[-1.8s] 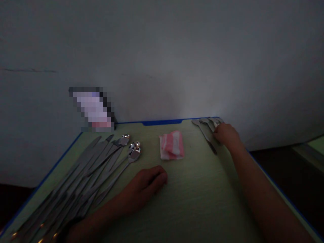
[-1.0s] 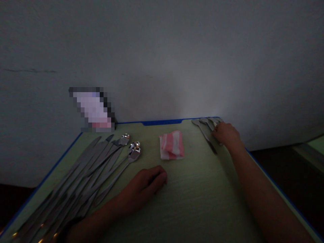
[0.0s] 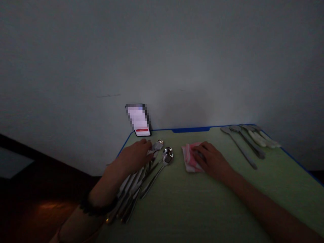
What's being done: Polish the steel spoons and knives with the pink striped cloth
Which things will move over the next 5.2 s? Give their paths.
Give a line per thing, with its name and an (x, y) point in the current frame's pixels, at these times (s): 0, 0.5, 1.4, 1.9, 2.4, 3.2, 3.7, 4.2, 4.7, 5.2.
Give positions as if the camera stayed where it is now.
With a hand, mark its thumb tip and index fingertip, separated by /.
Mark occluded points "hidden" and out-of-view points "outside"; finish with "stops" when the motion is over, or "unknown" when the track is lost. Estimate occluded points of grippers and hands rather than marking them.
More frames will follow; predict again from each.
pink and white striped cloth: (192, 157) (191, 157) (195, 145) (212, 137) (209, 139) (203, 148) (210, 137) (201, 145) (204, 149) (207, 152)
round-bowled steel spoon: (154, 168) (153, 167) (178, 163) (188, 160) (189, 155) (186, 154) (193, 157) (196, 161) (195, 160) (196, 164)
left hand: (155, 154)/(153, 152) (149, 162)/(148, 160) (181, 163)/(178, 170) (189, 160)/(194, 166) (188, 160)/(193, 165) (187, 159)/(190, 166) (192, 163)/(197, 167) (195, 168)/(200, 172) (194, 167)/(198, 173) (195, 169)/(199, 176)
right hand: (196, 156)/(192, 150) (196, 157)/(191, 149) (200, 149)/(198, 147) (220, 139)/(212, 138) (217, 140)/(214, 139) (209, 143)/(208, 142) (223, 134)/(216, 132) (215, 140)/(206, 140) unknown

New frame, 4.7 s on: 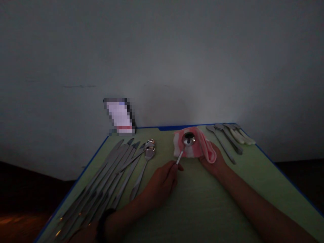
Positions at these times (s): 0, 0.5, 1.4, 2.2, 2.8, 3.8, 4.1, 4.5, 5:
pink and white striped cloth: (189, 148) (192, 151) (191, 156) (189, 154) (192, 147) stops
round-bowled steel spoon: (179, 159) (180, 164) (181, 168) (180, 170) (180, 165) (188, 168) (188, 168) (188, 171) (188, 171)
left hand: (178, 166)/(183, 172) (179, 168)/(183, 176) (182, 173)/(184, 182) (182, 174)/(186, 181) (177, 168)/(181, 168) (181, 194)/(190, 186) (180, 195)/(190, 194) (181, 194)/(190, 199) (181, 194)/(189, 200)

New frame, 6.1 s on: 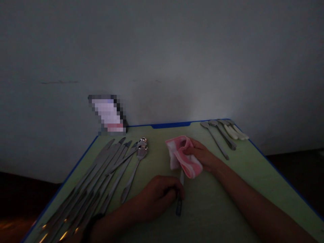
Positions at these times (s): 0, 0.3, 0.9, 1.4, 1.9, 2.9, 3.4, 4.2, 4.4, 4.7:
pink and white striped cloth: (183, 155) (184, 151) (181, 149) (184, 144) (185, 144) (182, 150) stops
round-bowled steel spoon: (182, 178) (184, 176) (183, 169) (178, 165) (185, 168) (183, 170) stops
left hand: (174, 192)/(182, 202) (181, 197)/(187, 198) (182, 190)/(187, 192) (172, 184)/(179, 188) (183, 195)/(190, 195) (181, 194)/(187, 195) (181, 197)/(185, 196) (183, 192)/(188, 193) (182, 192)/(188, 194) (179, 192)/(187, 194)
right hand: (184, 151)/(181, 144) (185, 141)/(184, 141) (188, 137)/(183, 145) (190, 135)/(186, 136) (191, 135)/(187, 138) (185, 139)/(181, 143) (185, 139)/(181, 144) stops

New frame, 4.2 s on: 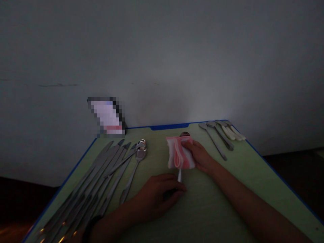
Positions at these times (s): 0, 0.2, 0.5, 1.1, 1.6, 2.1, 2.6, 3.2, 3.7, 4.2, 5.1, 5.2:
left hand: (181, 193)/(187, 194) (181, 193)/(186, 194) (177, 193)/(185, 195) (173, 195)/(185, 197) (171, 199)/(185, 198) (171, 201)/(185, 198) (171, 202)/(185, 198) (168, 198)/(184, 197) (177, 193)/(182, 190) (171, 202)/(185, 196) stops
right hand: (182, 143)/(181, 145) (182, 143)/(181, 146) (182, 143)/(181, 145) (183, 142)/(180, 144) (183, 142)/(180, 145) (182, 142)/(180, 144) (182, 142)/(180, 144) (182, 142)/(180, 143) (184, 141)/(180, 140) (185, 141)/(184, 139) (184, 141)/(182, 146) (186, 138)/(185, 148)

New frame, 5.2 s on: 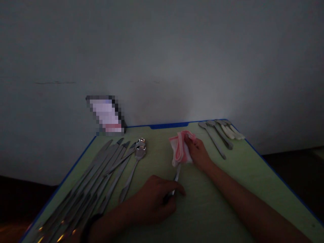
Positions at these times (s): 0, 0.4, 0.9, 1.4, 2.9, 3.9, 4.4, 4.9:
pink and white striped cloth: (182, 148) (169, 159) (180, 149) (172, 160) (176, 147) (176, 150) (174, 151) (177, 152)
round-bowled steel spoon: (178, 171) (167, 193) (175, 178) (172, 182) (172, 165) (171, 168) stops
left hand: (171, 201)/(185, 196) (174, 188)/(183, 192) (182, 215)/(174, 211) (178, 213)/(170, 210) (174, 179)/(178, 187) (175, 181)/(177, 191) (174, 185)/(179, 191) (174, 182)/(180, 186)
right hand: (186, 137)/(185, 147) (175, 147)/(174, 160) (187, 140)/(182, 149) (178, 148)/(172, 155) (180, 139)/(177, 138) (179, 142)/(176, 140) (177, 143)/(175, 142) (179, 144)/(178, 144)

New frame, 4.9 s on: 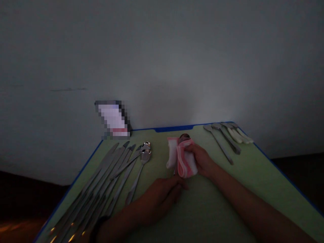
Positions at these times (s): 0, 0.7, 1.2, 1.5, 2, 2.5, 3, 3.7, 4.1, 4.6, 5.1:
left hand: (180, 187)/(186, 192) (181, 191)/(188, 194) (182, 193)/(189, 196) (181, 194)/(189, 196) (181, 194)/(189, 196) (182, 193)/(189, 195) (182, 192)/(191, 189) (180, 192)/(186, 171) (181, 192)/(188, 173) (181, 193)/(188, 169) (181, 193)/(188, 169)
right hand: (184, 148)/(183, 148) (183, 143)/(180, 142) (182, 146)/(180, 143) stops

